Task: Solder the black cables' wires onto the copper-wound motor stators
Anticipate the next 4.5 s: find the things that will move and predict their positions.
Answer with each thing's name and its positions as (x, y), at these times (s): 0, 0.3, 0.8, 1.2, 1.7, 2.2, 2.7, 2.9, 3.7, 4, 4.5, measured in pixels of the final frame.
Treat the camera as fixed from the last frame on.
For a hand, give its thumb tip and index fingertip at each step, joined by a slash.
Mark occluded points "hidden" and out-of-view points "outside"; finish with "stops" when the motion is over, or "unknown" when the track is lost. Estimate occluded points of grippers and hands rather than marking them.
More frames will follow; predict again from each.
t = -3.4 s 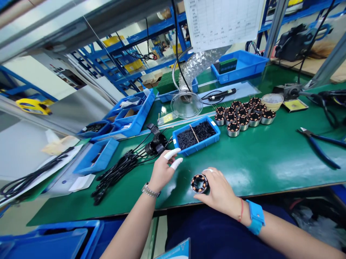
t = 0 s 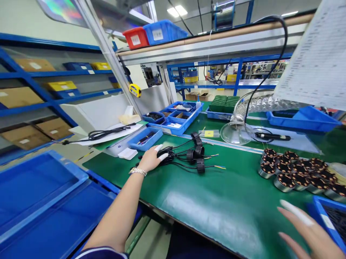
black cable with round cap: (196, 138) (196, 138) (196, 138) (196, 138) (196, 138) (204, 142) (222, 170) (231, 175) (235, 188) (230, 182) (227, 181)
black cable with round cap: (199, 151) (199, 151) (198, 152) (205, 179) (211, 176) (214, 170) stops
black cable with round cap: (191, 156) (191, 156) (190, 156) (188, 201) (190, 196) (191, 190) stops
black cable with round cap: hidden hidden hidden (192, 198) (203, 192) (207, 187) stops
black cable with round cap: (201, 166) (201, 166) (200, 165) (193, 218) (195, 211) (199, 210) (199, 210) hidden hidden hidden hidden
left hand: (167, 154)/(163, 146) (166, 153)/(163, 149) (166, 153)/(163, 152) (169, 170)/(167, 169) (174, 162)/(173, 161) (207, 144)/(206, 144) (220, 169)/(222, 166) (235, 170)/(236, 171) (243, 190)/(240, 194) (247, 183)/(244, 183) (239, 178)/(239, 180)
right hand: (283, 234)/(281, 211) (216, 180)/(213, 166) (185, 146)/(191, 148) (194, 184)/(202, 185) (208, 191)/(205, 179) (241, 217)/(237, 200) (245, 218)/(238, 201) (254, 225)/(246, 211) outside outside outside

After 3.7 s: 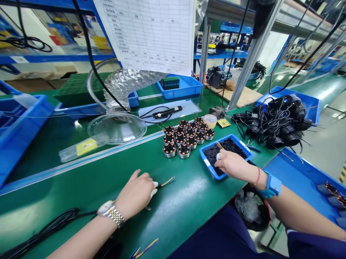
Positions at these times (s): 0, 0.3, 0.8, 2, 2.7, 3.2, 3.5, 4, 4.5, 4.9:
black cable with round cap: (149, 190) (136, 193) (128, 198) (125, 205) (123, 210) (125, 209) (120, 212) (120, 212) (125, 199) (125, 198)
left hand: (153, 189)/(153, 195) (149, 183)/(150, 182) (134, 189)/(141, 186) (132, 190)/(131, 189) (132, 194)/(132, 191) (131, 192)/(137, 190) (131, 192)/(136, 190) (132, 192)/(136, 190) (129, 186)/(129, 184) (130, 187)/(127, 186)
right hand: (217, 167)/(218, 170) (217, 167)/(219, 171) (217, 164)/(215, 165) (141, 178)/(142, 176) (129, 188)/(130, 190) (138, 173)/(139, 170) (135, 177)/(135, 174) (137, 178)/(134, 176) (141, 174)/(139, 171) (143, 169)/(143, 163)

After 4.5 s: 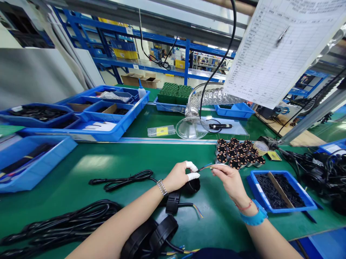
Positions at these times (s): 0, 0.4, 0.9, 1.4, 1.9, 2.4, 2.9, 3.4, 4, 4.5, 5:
black cable with round cap: (191, 184) (191, 183) (191, 180) (192, 178) (192, 178) (185, 150) (180, 143) stops
black cable with round cap: (172, 204) (172, 204) (172, 204) (172, 204) (172, 204) (172, 204) (172, 204) (123, 183) (188, 176) (182, 176) (179, 176)
left hand: (199, 176)/(197, 174) (199, 177)/(196, 175) (198, 176)/(195, 174) (198, 176)/(195, 174) (166, 167)/(170, 156) (120, 158)/(121, 153) outside (141, 248)/(144, 226) (85, 206)/(92, 198) (199, 179)/(204, 174) (197, 174)/(196, 172)
right hand: (214, 171)/(210, 168) (219, 168)/(217, 163) (216, 167)/(215, 169) (205, 169)/(206, 172) (202, 175)/(205, 171) (184, 157)/(186, 158) (195, 211)/(194, 203) (167, 164)/(164, 160) (204, 177)/(203, 174) (204, 175)/(201, 174) (205, 162)/(201, 166)

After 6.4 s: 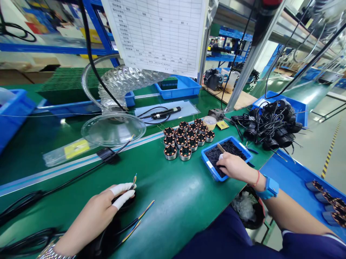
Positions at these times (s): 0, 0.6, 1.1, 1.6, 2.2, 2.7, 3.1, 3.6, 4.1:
black cable with round cap: (124, 199) (123, 199) (114, 203) (114, 206) (109, 209) (111, 207) (111, 211) (116, 207) (116, 207)
left hand: (134, 194)/(136, 189) (134, 194)/(138, 190) (132, 193)/(134, 192) (127, 194)/(131, 197) (126, 192)/(130, 194) (127, 195)/(129, 193) (128, 194)/(133, 194) (127, 195)/(133, 196) (125, 194)/(129, 199)
right hand: (220, 168)/(217, 168) (219, 157)/(218, 159) (216, 155)/(215, 156) (139, 176)/(139, 174) (139, 176)/(141, 175) (126, 191)/(128, 190) (136, 171)/(134, 169) (138, 173)/(136, 168) (130, 186)/(129, 169)

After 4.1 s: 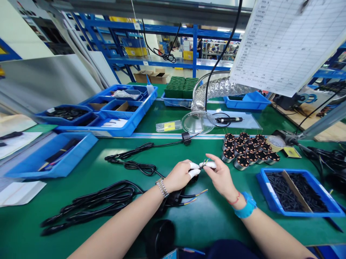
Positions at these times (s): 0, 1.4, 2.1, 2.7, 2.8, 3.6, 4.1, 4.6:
black cable with round cap: (189, 176) (188, 177) (188, 173) (188, 159) (182, 151) (178, 144) stops
black cable with round cap: hidden hidden hidden (162, 199) (162, 199) (163, 193) (82, 157) (189, 176)
left hand: (199, 171)/(199, 176) (201, 174)/(203, 173) (202, 170)/(202, 166) (127, 169)/(131, 164) (124, 164)/(126, 160) (158, 213)/(167, 191) (79, 174)/(59, 146) (192, 184)/(196, 170)
right hand: (205, 167)/(205, 155) (215, 163)/(213, 163) (208, 166)/(204, 156) (190, 172)/(185, 169) (185, 161)/(180, 159) (182, 156)/(178, 146) (174, 195)/(167, 190) (204, 209)/(198, 195)

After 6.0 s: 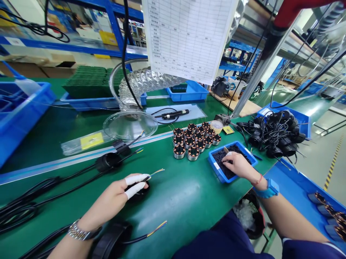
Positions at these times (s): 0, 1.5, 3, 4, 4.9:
left hand: (146, 185)/(150, 183) (143, 178)/(141, 174) (144, 178)/(142, 174) (143, 178)/(142, 174) (143, 180)/(141, 177)
right hand: (225, 163)/(221, 163) (153, 162)/(152, 161) (156, 158)/(155, 157) (156, 157)/(156, 157) (149, 165)/(149, 165)

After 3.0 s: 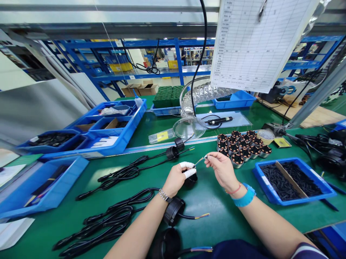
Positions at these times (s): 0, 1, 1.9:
right hand: (209, 157)/(208, 156) (209, 156)/(208, 156) (203, 162)/(202, 162)

